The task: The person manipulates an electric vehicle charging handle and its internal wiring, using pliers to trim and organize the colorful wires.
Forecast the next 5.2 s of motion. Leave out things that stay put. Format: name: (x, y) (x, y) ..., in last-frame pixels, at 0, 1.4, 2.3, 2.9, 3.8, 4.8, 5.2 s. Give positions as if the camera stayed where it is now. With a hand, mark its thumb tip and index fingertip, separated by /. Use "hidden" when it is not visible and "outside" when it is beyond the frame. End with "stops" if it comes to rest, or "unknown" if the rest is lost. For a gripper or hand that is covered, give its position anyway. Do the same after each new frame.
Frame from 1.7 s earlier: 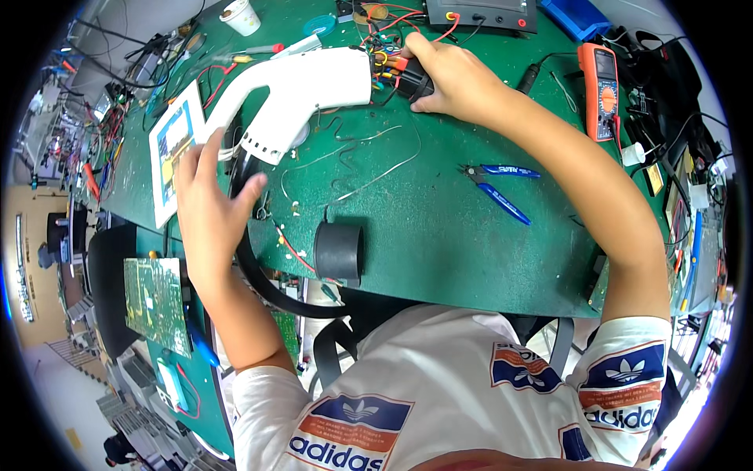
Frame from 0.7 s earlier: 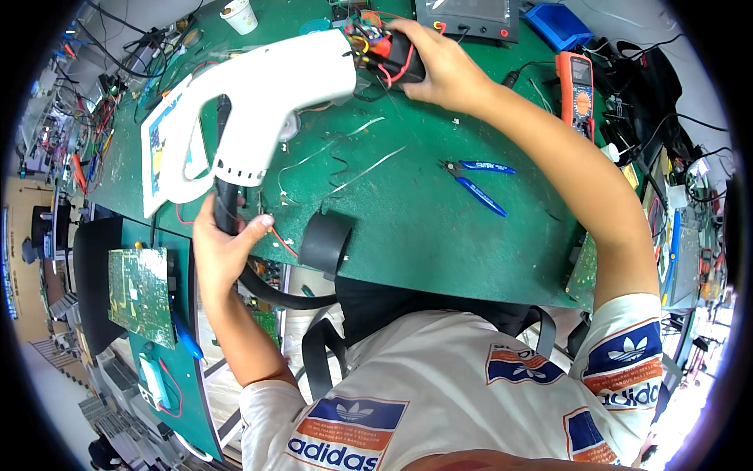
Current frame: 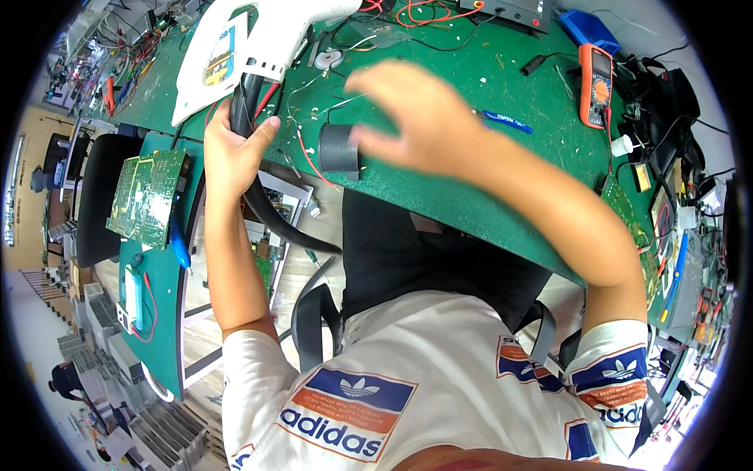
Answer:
white EV charging handle: (268, 28) (231, 10) (58, 168) (121, 198) (273, 201) (368, 133) (347, 134)
thick black cable with colorful wire ends: (266, 214) (250, 227) (204, 288) (243, 343) (302, 328) (362, 205) (376, 252)
black round connector cap: (339, 148) (320, 103) (195, 143) (260, 231) (326, 240) (370, 180) (356, 184)
thin white wire strand: (341, 104) (331, 66) (426, 42) (432, 51) (441, 66) hidden hidden
left hand: (277, 115)/(256, 112) (236, 126)/(219, 127) (134, 208)/(122, 211) (185, 313)/(168, 310) (284, 284)/(267, 269) (367, 162)/(357, 164) (351, 226)/(358, 224)
right hand: (363, 140)/(349, 82) (363, 80)/(346, 73) (450, 50)/(432, 29) (301, 211)/(321, 188) (317, 345)/(316, 316) (333, 218)/(336, 224) (355, 204)/(361, 209)

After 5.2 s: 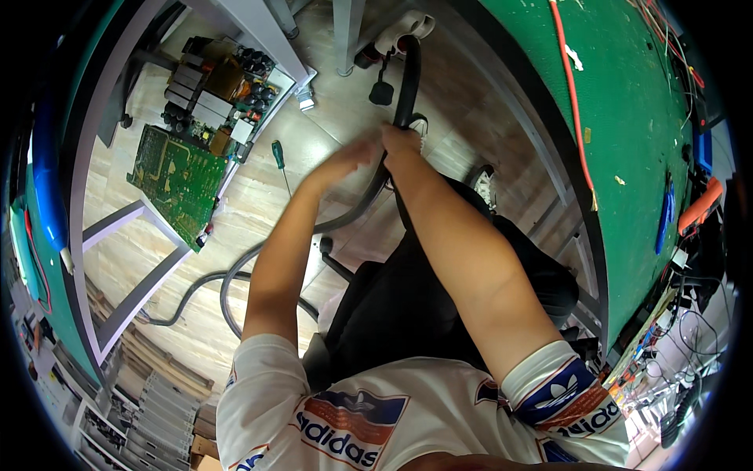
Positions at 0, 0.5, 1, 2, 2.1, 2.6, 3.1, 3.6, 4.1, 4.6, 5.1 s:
white EV charging handle: (402, 29) (424, 35) (428, 57) (426, 33) stops
thick black cable with colorful wire ends: (374, 188) (375, 191) (364, 186) (332, 180) (331, 181) (254, 333) stops
black round connector cap: (381, 93) (392, 62) stops
left hand: (372, 153)/(375, 150) (373, 205)/(365, 193) (350, 204)/(347, 193) (362, 161)/(355, 155) (369, 159)/(360, 153) (349, 274)/(349, 258) outside outside (279, 381)/(279, 377) (309, 363)/(309, 359) (304, 370)/(297, 362)
right hand: (380, 122)/(385, 132) (412, 113)/(413, 120) (420, 131)/(414, 140) (459, 232)/(452, 231) (453, 227)/(446, 225) (424, 233)/(421, 233) (377, 235)/(371, 239) (349, 237)/(347, 239) (338, 238)/(338, 238) (302, 270)/(302, 270) (271, 337)/(265, 341)

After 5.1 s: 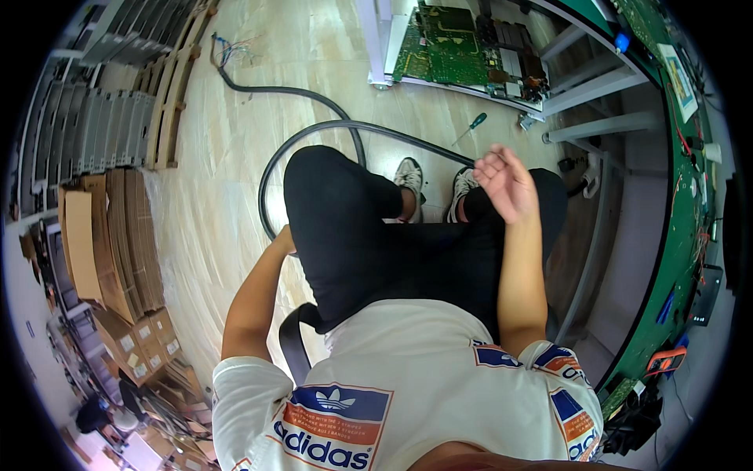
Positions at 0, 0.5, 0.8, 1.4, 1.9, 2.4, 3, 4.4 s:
thick black cable with colorful wire ends: (264, 183) (264, 183) (264, 183) (267, 182) (317, 196) (226, 220) (150, 199) (178, 95)
left hand: (315, 239)/(314, 228) (370, 191)/(355, 188) (376, 179)/(358, 173) (370, 178)/(358, 174) (317, 203)/(312, 201) (180, 259)/(181, 244) (81, 306)/(76, 298) (87, 221)/(74, 212)
right hand: (510, 152)/(495, 149) (610, 228)/(592, 200) (624, 236)/(604, 212) (623, 237)/(601, 217) (603, 206)/(579, 184) (310, 172)/(294, 128) (232, 162)/(239, 156) (367, 48)/(354, 52)

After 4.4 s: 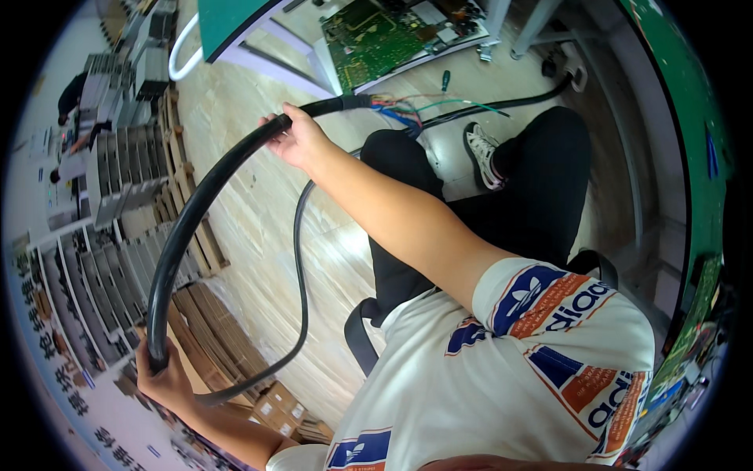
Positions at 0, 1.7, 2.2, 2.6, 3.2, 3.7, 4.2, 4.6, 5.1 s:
thick black cable with colorful wire ends: (188, 218) hidden outside hidden hidden hidden hidden hidden hidden
left hand: (160, 340)/(149, 339) (103, 382)/(97, 378) outside outside (461, 1)/outside (457, 12)/(437, 3) outside unknown

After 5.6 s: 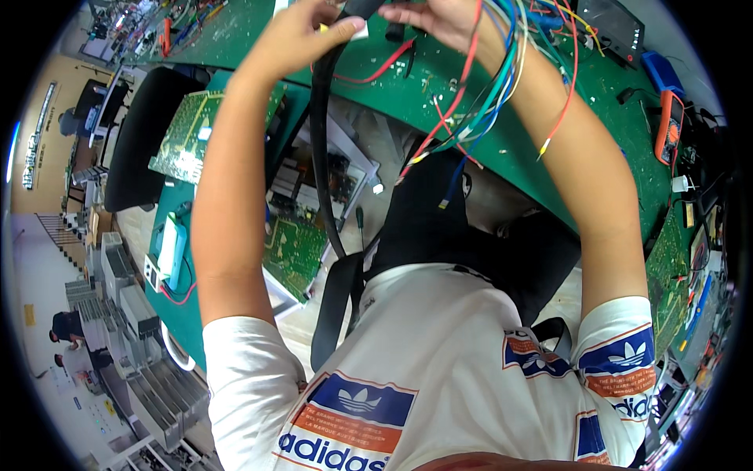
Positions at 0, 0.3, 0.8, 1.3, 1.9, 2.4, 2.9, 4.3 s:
thick black cable with colorful wire ends: (329, 53) (323, 115) outside (459, 13) (530, 34) (533, 44) (527, 43) (518, 33)
left hand: (366, 19)/outside (397, 22)/outside (408, 11)/outside (430, 30)/(413, 3) (451, 35)/outside (493, 50)/(510, 27) (501, 44)/(501, 34) (490, 35)/(493, 28)
right hand: outside outside (514, 62)/(486, 96) (592, 128)/(600, 110) (583, 143)/(599, 109) (604, 169)/(607, 146) (624, 146)/(624, 136) (540, 152)/(546, 139)

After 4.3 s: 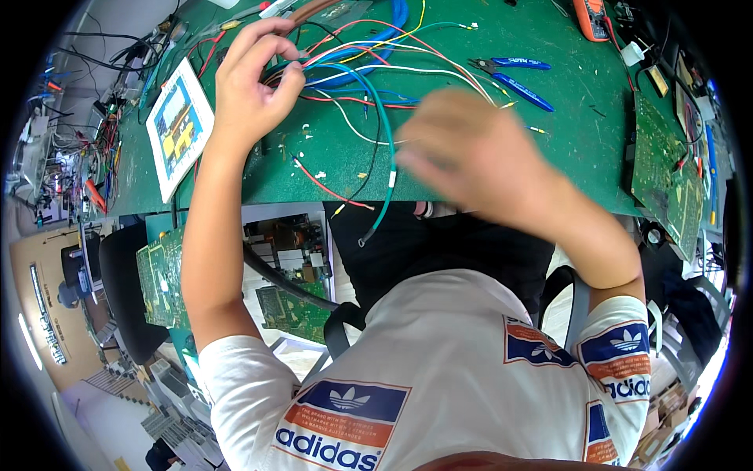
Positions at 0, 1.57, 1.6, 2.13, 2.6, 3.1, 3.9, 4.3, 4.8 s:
thick black cable with colorful wire ends: (273, 73) (294, 66) (293, 68) (251, 109) stops
short red wire piece: (327, 191) (384, 65) (396, 95) (481, 20) (472, 29) (434, 47) (460, 53) (522, 11) (529, 27)
left hand: (290, 66)/(287, 56) (322, 98)/(318, 87) (322, 98)/(318, 87) (316, 87)/(310, 77) (308, 38)/(305, 43) (329, 13)/(324, 17) outside (440, 1)/(452, 7) (452, 16)/(457, 12)
right hand: (416, 156)/(412, 138) (368, 116)/(374, 74) (380, 117)/(382, 73) (494, 63)/(484, 41) (454, 60)/(453, 30) (423, 119)/(430, 63) (442, 85)/(449, 49) (523, 15)/outside (545, 18)/(534, 14)

